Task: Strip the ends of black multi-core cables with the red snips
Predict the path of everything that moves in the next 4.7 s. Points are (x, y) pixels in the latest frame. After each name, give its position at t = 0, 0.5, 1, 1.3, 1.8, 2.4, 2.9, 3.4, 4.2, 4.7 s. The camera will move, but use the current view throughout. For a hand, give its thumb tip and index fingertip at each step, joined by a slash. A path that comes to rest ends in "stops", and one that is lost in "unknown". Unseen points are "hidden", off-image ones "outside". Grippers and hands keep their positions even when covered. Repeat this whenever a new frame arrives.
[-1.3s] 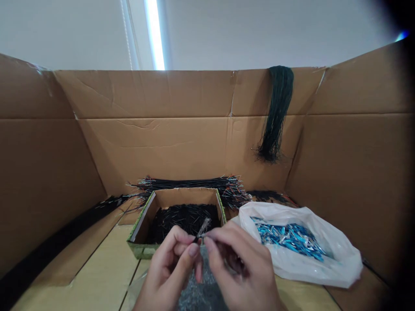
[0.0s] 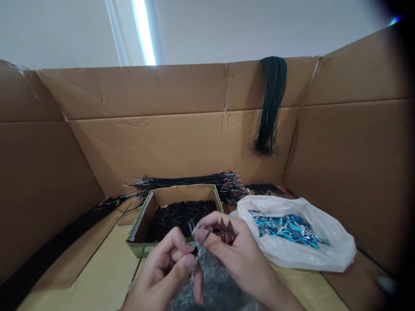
black multi-core cable: (194, 250) (194, 249) (189, 236) (189, 234) (192, 233) (196, 238) (191, 237) (189, 226) (192, 284) (196, 281)
red snips: (228, 235) (236, 250) (227, 252) (227, 259) (219, 255) (225, 258) (213, 245) (228, 230) (219, 282) (213, 285)
left hand: (190, 254)/(187, 266) (195, 251)/(189, 266) (191, 240)/(192, 248) (190, 238)/(188, 249) (194, 239)/(195, 248) (198, 245)/(200, 252) (199, 247)/(204, 246) (192, 232)/(197, 234) (195, 290)/(195, 310) (194, 287)/(194, 307)
right hand: (194, 232)/(195, 237) (199, 243)/(197, 245) (199, 238)/(198, 234) (203, 241)/(198, 251) (201, 238)/(195, 231) (211, 241)/(201, 219) (207, 234)/(197, 225) (220, 237)/(215, 233) (210, 291)/(218, 307) (209, 290)/(213, 293)

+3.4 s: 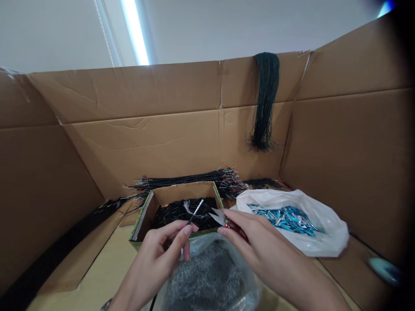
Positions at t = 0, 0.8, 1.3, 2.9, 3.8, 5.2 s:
black multi-core cable: (190, 221) (196, 276) (200, 273) (205, 262) hidden (207, 259)
red snips: (228, 223) (222, 272) (216, 276) (234, 269) (224, 268) hidden
left hand: (193, 227)/(199, 229) (199, 282)/(200, 300) (197, 279)/(199, 298) (207, 272)/(199, 308) unknown
right hand: (221, 229)/(216, 226) (213, 281)/(222, 295) (213, 281)/(216, 284) (229, 276)/(229, 280) (231, 276)/(225, 281) (225, 274)/(220, 279)

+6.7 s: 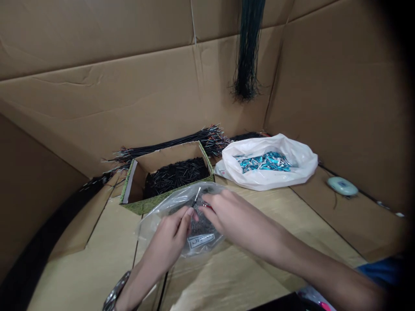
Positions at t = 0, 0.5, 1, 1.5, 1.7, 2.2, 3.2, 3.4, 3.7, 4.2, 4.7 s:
black multi-core cable: (193, 206) (191, 202) (189, 202) (184, 201) (186, 203) (170, 190) (173, 183) (173, 181) (169, 181) (168, 182) (174, 182)
red snips: (206, 204) (214, 204) (213, 202) (212, 199) (218, 173) (203, 172) (203, 167) (201, 166) stops
left hand: (193, 210)/(195, 227) (191, 206)/(194, 222) (190, 205)/(193, 223) (185, 203)/(191, 212) (186, 207)/(193, 216) (174, 200)/(179, 192) (181, 187)/(186, 179) (178, 188)/(182, 177) (170, 188)/(178, 187) (170, 188)/(173, 193) (176, 184)/(179, 193)
right hand: (207, 210)/(207, 219) (207, 207)/(210, 210) (213, 213)/(212, 224) (207, 199)/(210, 208) (206, 178)/(210, 188) (182, 177)/(194, 189) (183, 169)/(192, 180) (182, 169)/(188, 177) (175, 170)/(179, 180) (172, 173)/(176, 182) (180, 176)/(182, 181)

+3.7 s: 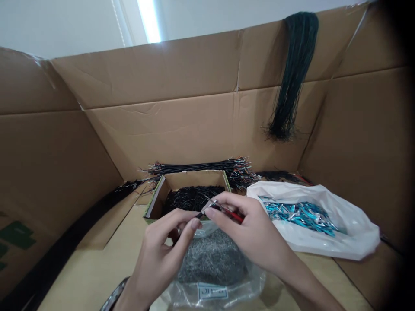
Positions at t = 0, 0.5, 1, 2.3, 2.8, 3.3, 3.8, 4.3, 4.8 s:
black multi-core cable: (197, 217) (196, 217) (201, 218) (200, 214) (198, 210) (206, 222) (202, 215) (201, 217) (200, 218)
left hand: (196, 223)/(203, 224) (196, 223)/(198, 228) (202, 221)/(202, 229) (198, 217)/(201, 227) (196, 213)/(196, 226) (203, 222)/(203, 235) (202, 216)/(204, 227) (200, 218)/(205, 230) (199, 220)/(203, 226)
right hand: (205, 210)/(207, 220) (202, 211)/(203, 220) (207, 213)/(208, 218) (217, 221)/(214, 236) (217, 216)/(219, 230) (212, 222)/(216, 240) (210, 209)/(210, 205) (205, 217)/(208, 218) (212, 213)/(211, 218)

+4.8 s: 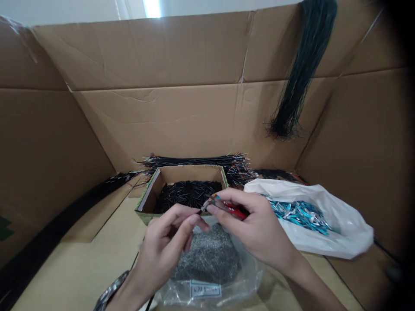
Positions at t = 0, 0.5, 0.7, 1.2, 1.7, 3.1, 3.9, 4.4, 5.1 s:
black multi-core cable: (198, 213) (203, 221) (203, 220) (205, 223) (200, 232) (197, 220) (204, 224) (198, 216) (200, 228)
red snips: (232, 210) (245, 195) (285, 194) (275, 213) (238, 229) (264, 231) (253, 221) (244, 221) (241, 224)
left hand: (196, 215)/(200, 222) (206, 225)/(214, 230) (204, 221)/(214, 229) (203, 228)/(215, 250) (202, 233)/(208, 271) (197, 223)/(206, 244) (201, 222)/(205, 254) (197, 215)/(204, 234) (206, 227)/(201, 246)
right hand: (211, 209)/(209, 214) (233, 194)/(231, 197) (280, 196)/(277, 200) (248, 201)/(239, 202) (209, 214)/(217, 235) (218, 214)/(219, 227) (219, 211)/(222, 221) (213, 211)/(216, 220) (235, 230)/(223, 218)

